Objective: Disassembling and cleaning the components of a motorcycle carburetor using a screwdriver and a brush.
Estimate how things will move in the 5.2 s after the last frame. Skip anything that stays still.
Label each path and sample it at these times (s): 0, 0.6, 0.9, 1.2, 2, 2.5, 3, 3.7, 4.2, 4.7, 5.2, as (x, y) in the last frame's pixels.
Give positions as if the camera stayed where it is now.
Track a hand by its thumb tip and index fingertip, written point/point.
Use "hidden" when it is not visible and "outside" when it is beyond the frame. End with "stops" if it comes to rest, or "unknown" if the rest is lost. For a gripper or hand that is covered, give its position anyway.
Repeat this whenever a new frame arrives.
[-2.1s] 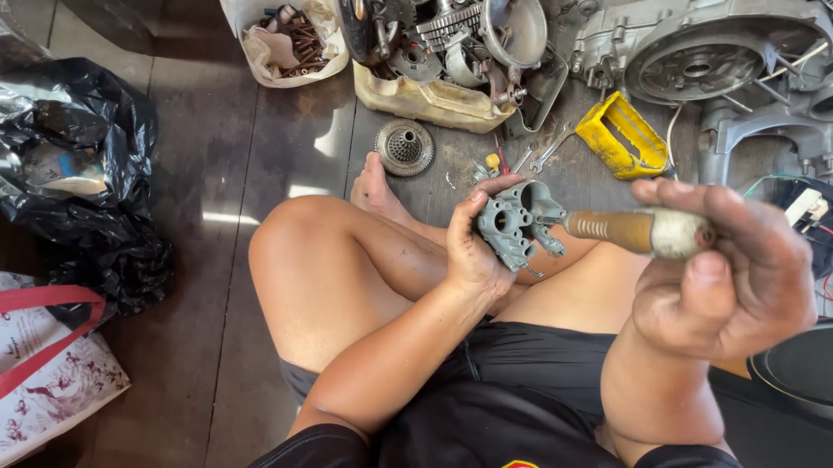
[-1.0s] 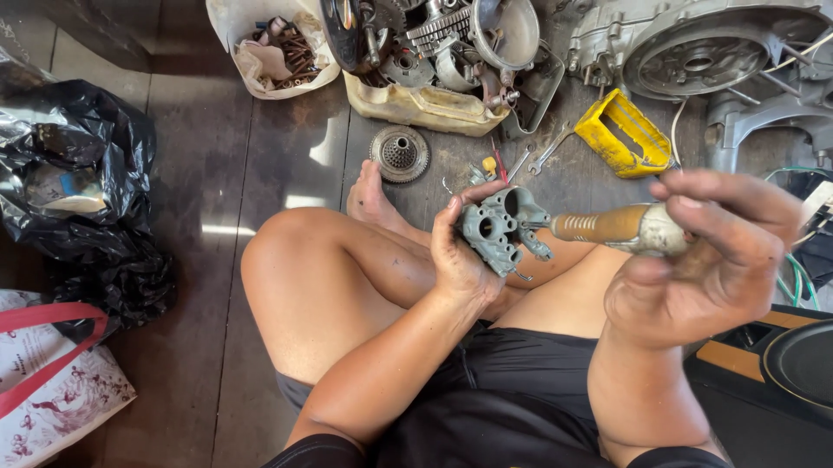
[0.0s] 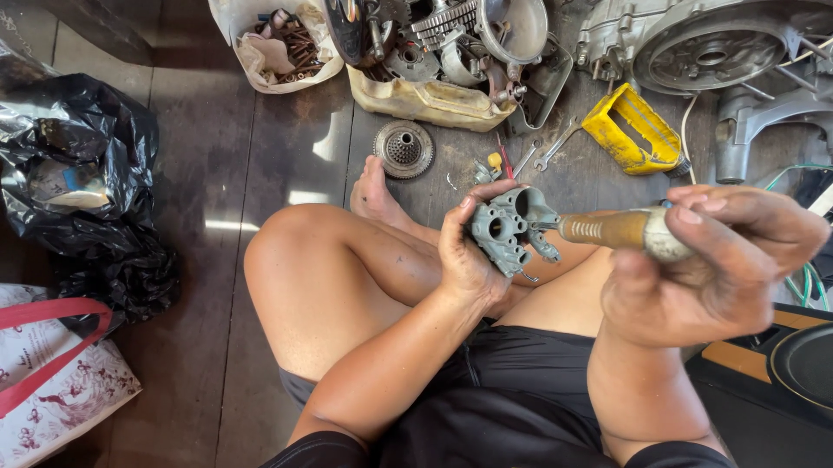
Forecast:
grey metal carburetor body: (513, 229) (513, 229) (512, 227) (513, 228) (456, 180) (558, 213) (506, 147) (450, 185) (463, 180) stops
screwdriver with worn tan handle: (617, 230) (618, 219) (625, 221) (623, 214) (524, 190) (517, 203) (511, 217) stops
small brass carburetor jet: hidden hidden hidden hidden hidden hidden (535, 182) (573, 163) (561, 177) (603, 222) (648, 268)
left hand: (466, 203)/(505, 182) (468, 202)/(507, 184) (473, 203)/(505, 182) (473, 202)/(505, 182) (399, 164)/(438, 129) (554, 245)/(577, 198) (484, 100)/(492, 94) (443, 154)/(427, 157) (508, 159)/(503, 146) (620, 225)/(629, 214) (673, 254)/(689, 244)
right hand: (623, 252)/(677, 219) (660, 253)/(688, 183) (642, 238)/(701, 182) (647, 244)/(672, 174) (512, 181)/(549, 174) (556, 180)/(514, 187) (553, 182)/(521, 152) (594, 162)/(573, 157) (562, 185)/(576, 147) (606, 224)/(606, 171) (623, 261)/(614, 207)

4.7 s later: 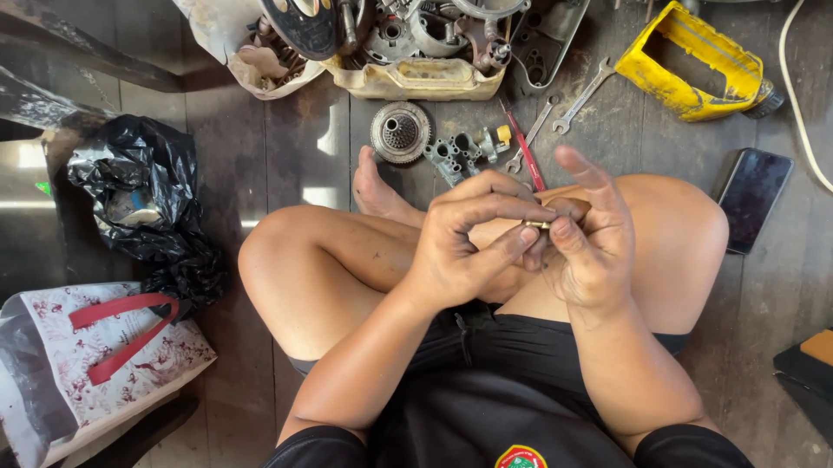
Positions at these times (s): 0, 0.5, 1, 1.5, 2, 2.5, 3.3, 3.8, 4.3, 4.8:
small brass carburetor jet: (538, 225) (564, 289) (589, 406) (552, 362) (522, 326) (496, 296) (532, 307) hidden hidden hidden
left hand: (535, 235)/(549, 219) (560, 280)/(575, 270) (572, 374)/(593, 375) outside outside (492, 313)/(491, 291) (522, 316)/(522, 303) outside outside outside
right hand: (556, 224)/(569, 154) (563, 272)/(561, 204) (605, 285)/(586, 206) (631, 176)/(625, 139) (619, 176)/(614, 142) (577, 209)/(579, 173) (534, 306)/(545, 293) (625, 245)/(621, 218) (613, 237)/(610, 215) (609, 235)/(603, 212)

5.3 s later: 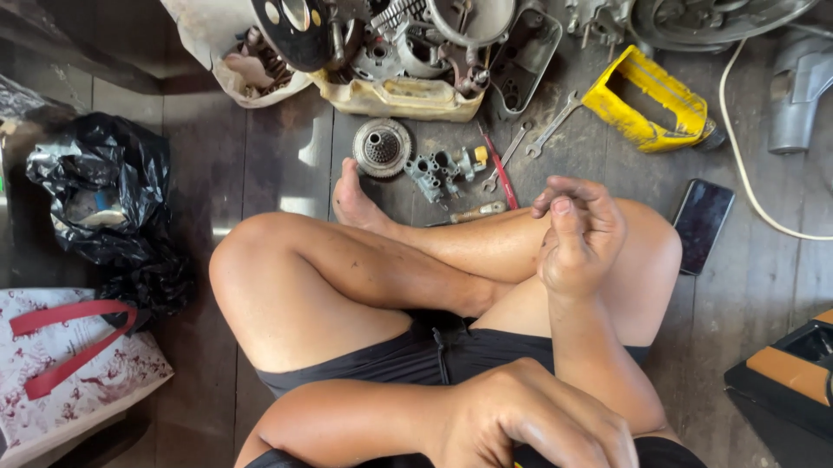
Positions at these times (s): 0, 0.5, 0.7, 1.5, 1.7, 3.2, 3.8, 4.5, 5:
grey metal carburetor body: (435, 175) (435, 175) (435, 175) (435, 175) (435, 175) (435, 175) (435, 175) (474, 172) (523, 309)
small brass carburetor jet: hidden hidden hidden hidden hidden hidden (557, 222) (584, 178) (608, 271)
left hand: outside outside outside outside outside (491, 463)/outside (472, 192)/(459, 153) (477, 199)/(461, 146) (557, 352)/(499, 271)
right hand: (557, 203)/(557, 187) (546, 203)/(546, 183) (539, 198)/(536, 180) (536, 200)/(531, 186) (534, 202)/(532, 184) (567, 221)/(563, 199) (566, 226)/(563, 221) (588, 177)/(588, 176) (612, 278)/(597, 264)

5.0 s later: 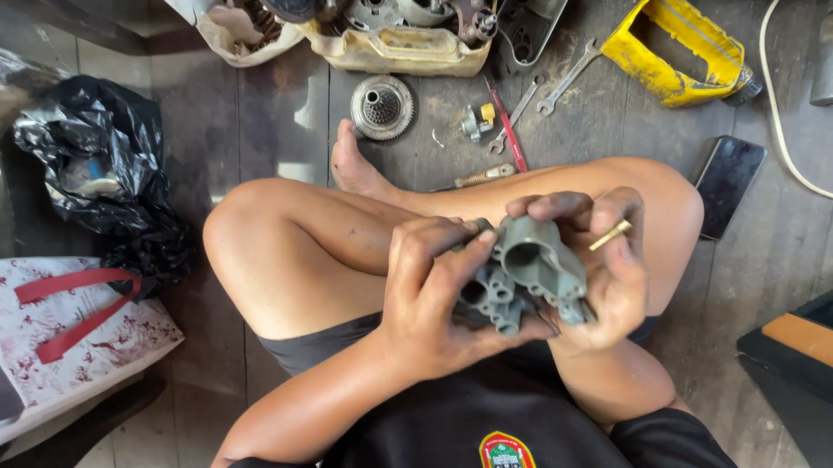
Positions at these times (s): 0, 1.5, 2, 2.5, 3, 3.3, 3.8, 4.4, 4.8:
grey metal carburetor body: (518, 276) outside (438, 292) (425, 282) (408, 268) (405, 269) (401, 285) (442, 379) (508, 457)
small brass carburetor jet: (609, 235) hidden (560, 245) (565, 244) (538, 196) (539, 202) (538, 209) (607, 355) (594, 273)
left hand: (552, 320)/(493, 236) outside (485, 331)/(438, 251) (485, 319)/(440, 247) (487, 302)/(431, 218) (484, 307)/(421, 219) (484, 320)/(432, 240) (502, 423)/(475, 373) (513, 452)/(504, 456)
right hand: (612, 242)/(597, 228) outside (563, 246)/(545, 240) (550, 263)/(548, 229) (547, 199)/(522, 198) (547, 206)/(528, 202) (540, 217)/(521, 210) (605, 364)/(590, 348) (673, 432)/(654, 456)

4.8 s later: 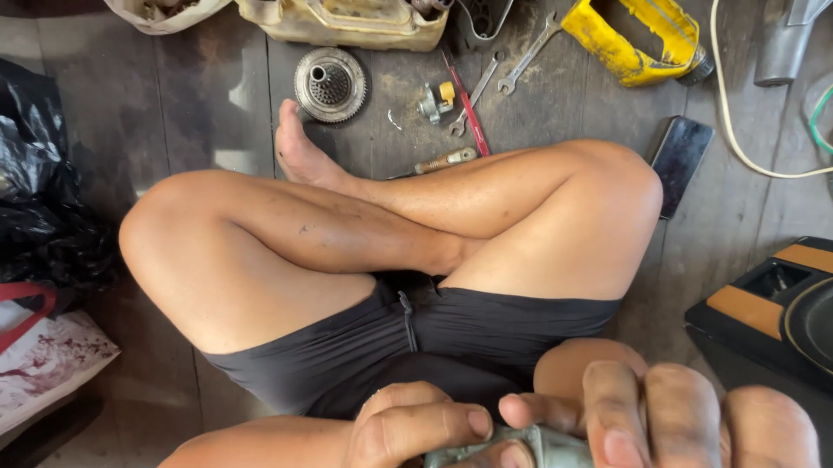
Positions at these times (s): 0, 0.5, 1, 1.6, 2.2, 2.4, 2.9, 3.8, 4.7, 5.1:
grey metal carburetor body: (521, 451) (496, 251) (510, 258) (411, 78) (389, 91) (400, 103) (432, 132) (467, 225) (479, 183) (433, 195)
small brass carburetor jet: (604, 252) (579, 171) (585, 90) hidden hidden hidden hidden hidden hidden hidden
left hand: (512, 438)/(509, 446) (492, 314)/(459, 216) (506, 293)/(509, 207) (425, 117)/(388, 41) (419, 118)/(358, 51) (428, 143)/(382, 71) (453, 167)/(410, 90) (439, 271)/(462, 194) (443, 223)/(423, 163) (441, 246)/(416, 164)
right hand: (670, 403)/(656, 430) (586, 178)/(561, 166) (576, 111)/(596, 55) outside outside outside outside (502, 235)/(504, 209) (552, 174)/(555, 158) (582, 165)/(587, 143)

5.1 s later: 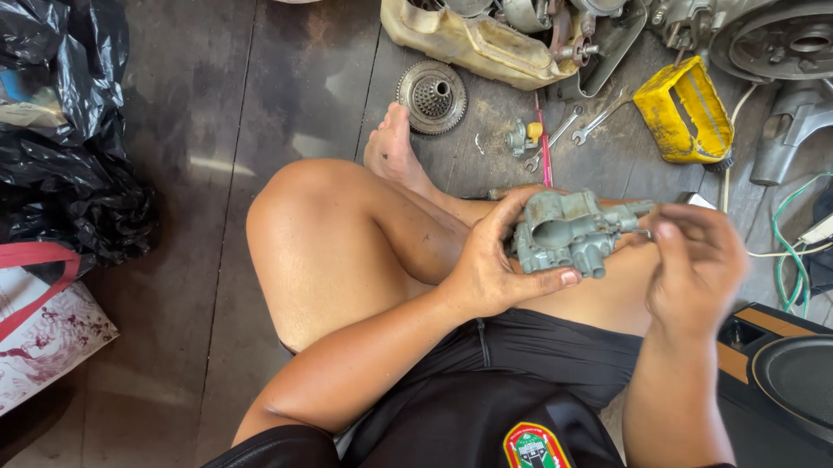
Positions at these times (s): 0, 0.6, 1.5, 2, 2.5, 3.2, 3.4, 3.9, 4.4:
grey metal carburetor body: (570, 233) (567, 238) (576, 257) (566, 243) (569, 246) (573, 250) stops
small brass carburetor jet: hidden hidden hidden (614, 352) (612, 274) (611, 277) (613, 282) stops
left hand: (568, 282)/(555, 199) (568, 281)/(561, 204) (573, 313)/(566, 216) (574, 295)/(555, 208) (576, 295)/(554, 210) (567, 293)/(565, 217) stops
right hand: (661, 228)/(673, 211) (584, 286)/(576, 249) (649, 393)/(646, 385) (621, 372)/(639, 357) (614, 272)/(637, 286) (611, 277)/(633, 292) (614, 284)/(645, 297) (611, 281)/(643, 295) (606, 280)/(633, 289)

